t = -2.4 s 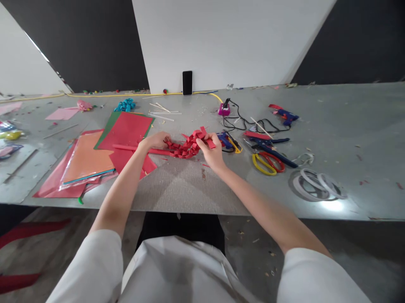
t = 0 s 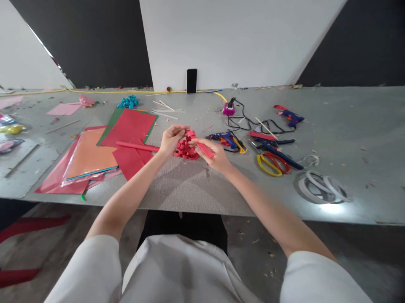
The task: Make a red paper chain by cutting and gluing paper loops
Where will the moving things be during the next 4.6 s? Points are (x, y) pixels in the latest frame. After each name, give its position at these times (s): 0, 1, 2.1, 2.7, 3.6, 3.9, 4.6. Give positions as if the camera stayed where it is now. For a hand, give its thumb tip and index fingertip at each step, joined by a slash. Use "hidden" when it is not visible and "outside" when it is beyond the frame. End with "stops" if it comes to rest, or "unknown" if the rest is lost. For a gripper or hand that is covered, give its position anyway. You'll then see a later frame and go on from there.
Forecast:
red paper chain: (187, 146) (188, 147) (190, 149) (184, 146) (184, 147) (185, 149) (184, 160)
pointed red paper piece: hidden hidden hidden (251, 133) (203, 126) (208, 137) (206, 147)
left hand: (186, 130)/(185, 129) (191, 130)/(190, 139) (191, 134)/(189, 142) (174, 125)/(173, 134) (177, 125)/(177, 134) (184, 126)/(182, 136) (192, 125)/(194, 129)
right hand: (195, 150)/(190, 143) (201, 145)/(195, 143) (209, 138)/(210, 141) (253, 128)/(252, 123) (198, 128)/(200, 130) (195, 146)/(198, 136) (195, 149)/(195, 146)

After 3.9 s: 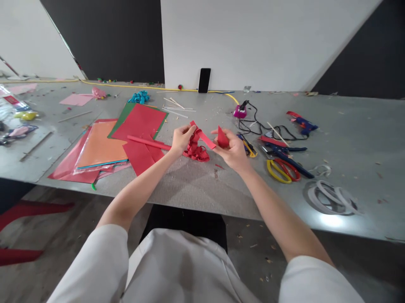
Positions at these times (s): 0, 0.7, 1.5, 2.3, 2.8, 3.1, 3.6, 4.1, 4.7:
red paper chain: (196, 147) (196, 158) (198, 161) (200, 163) stops
pointed red paper piece: (222, 138) (219, 147) (228, 134) (233, 130) (241, 127) (245, 124) (238, 128) (237, 129) (235, 132)
left hand: (196, 125)/(193, 135) (206, 124)/(207, 128) (208, 135)/(211, 134) (216, 139)/(216, 142) (215, 140)/(218, 139) (216, 140)/(219, 130) (218, 139)/(220, 133) (218, 138)/(220, 135) (214, 134)/(214, 140)
right hand: (208, 145)/(211, 136) (209, 149)/(208, 145) (216, 137)/(221, 150) (221, 134)/(220, 135) (242, 125)/(230, 132) (242, 123)/(236, 125) (239, 125)/(233, 132) (237, 125)/(230, 125) (236, 127)/(229, 127)

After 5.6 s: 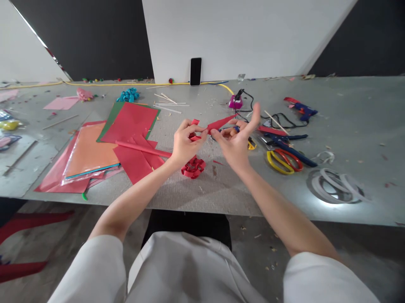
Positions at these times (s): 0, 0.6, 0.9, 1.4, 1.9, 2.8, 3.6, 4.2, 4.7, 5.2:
pointed red paper piece: (219, 124) (214, 132) (215, 133) (216, 133) (214, 136) (207, 142) (207, 140) (208, 132) (218, 130) (216, 130)
left hand: (207, 130)/(206, 132) (207, 135)/(207, 138) (208, 137)/(207, 140) (206, 135)/(209, 133) (212, 143)/(215, 134) (204, 145)/(211, 140) (211, 149)/(212, 136) (210, 137)/(210, 129) (206, 130)/(205, 123) (190, 115)/(194, 127)
right hand: (214, 132)/(253, 103) (208, 138)/(209, 123) (210, 139)/(208, 129) (212, 134)/(211, 135) (212, 139)/(208, 138) (209, 144)/(204, 140) (213, 136)/(206, 133) (208, 141)/(208, 136) (212, 135)/(212, 125) (211, 137)/(209, 126)

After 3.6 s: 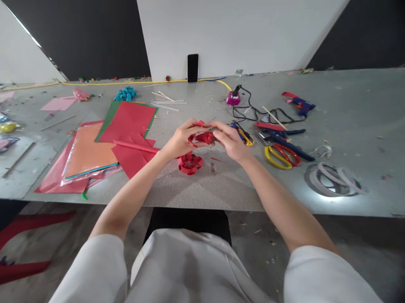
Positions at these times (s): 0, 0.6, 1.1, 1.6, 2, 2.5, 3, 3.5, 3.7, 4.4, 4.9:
pointed red paper piece: (204, 137) (205, 129) (215, 127) (213, 127) (214, 127) (213, 127) (213, 127) (210, 128) (209, 130) (208, 136) (210, 137)
left hand: (208, 146)/(209, 133) (207, 134)/(207, 126) (203, 127)/(202, 120) (187, 112)/(192, 125) (201, 126)/(198, 114) (203, 128)/(198, 120) (199, 122)/(195, 128) (198, 128)/(196, 133) (198, 129)/(195, 133) (199, 134)/(198, 140) (201, 137)/(199, 143)
right hand: (211, 133)/(203, 130) (205, 138)/(205, 134) (209, 132)/(209, 122) (209, 134)/(206, 123) (211, 133)/(207, 121) (213, 134)/(207, 121) (213, 133)/(207, 121) (213, 135)/(205, 123) (212, 135)/(204, 124) (208, 141)/(203, 133) (205, 137)/(207, 140)

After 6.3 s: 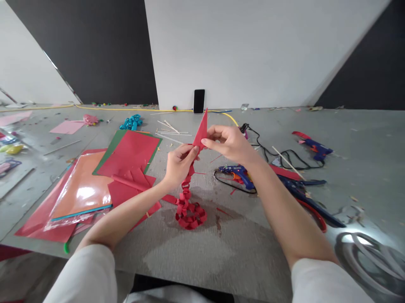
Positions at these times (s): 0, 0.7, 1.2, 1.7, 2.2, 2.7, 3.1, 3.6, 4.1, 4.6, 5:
pointed red paper piece: (201, 132) (200, 134) (202, 136) (202, 136) (202, 137) (199, 139) (196, 138) (198, 139) (198, 139) (200, 138) (195, 156)
left hand: (199, 145)/(201, 155) (201, 147)/(202, 154) (201, 147)/(203, 154) (204, 148)/(203, 155) (205, 150)/(204, 156) (203, 150)/(202, 156) (199, 148)/(199, 154) (200, 150)/(199, 152) (200, 150)/(200, 152) (198, 150)/(198, 151) (191, 145)/(191, 149)
right hand: (199, 141)/(203, 143) (200, 138)/(208, 146) (198, 142)/(205, 148) (200, 142)/(203, 147) (200, 143)/(204, 148) (202, 131)/(201, 138) (200, 148)/(194, 131) (200, 150)/(193, 133) (201, 148)/(194, 133) (202, 147)/(197, 132) (195, 162)/(193, 157)

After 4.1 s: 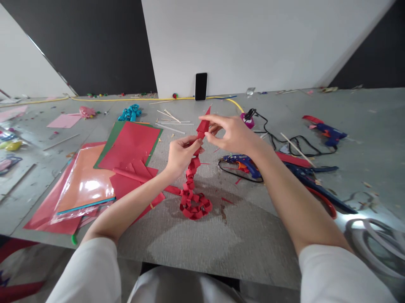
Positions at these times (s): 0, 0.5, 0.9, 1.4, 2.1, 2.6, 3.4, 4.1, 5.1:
pointed red paper piece: (204, 125) (205, 124) (198, 146) (199, 149) stops
blue hot glue gun: (244, 163) (244, 163) (244, 163) (244, 163) (247, 142) (252, 107) (223, 115) stops
left hand: (204, 139)/(203, 141) (202, 139)/(201, 141) (193, 134)/(194, 138) (195, 132)/(193, 136) (196, 137)/(197, 138) (195, 137)/(196, 138) (194, 132)/(197, 135) stops
right hand: (205, 137)/(197, 121) (206, 135)/(200, 120) (197, 153)/(195, 147) (229, 145)/(237, 141) (246, 145)/(251, 147) (246, 112)/(257, 109) (228, 124)/(231, 117) stops

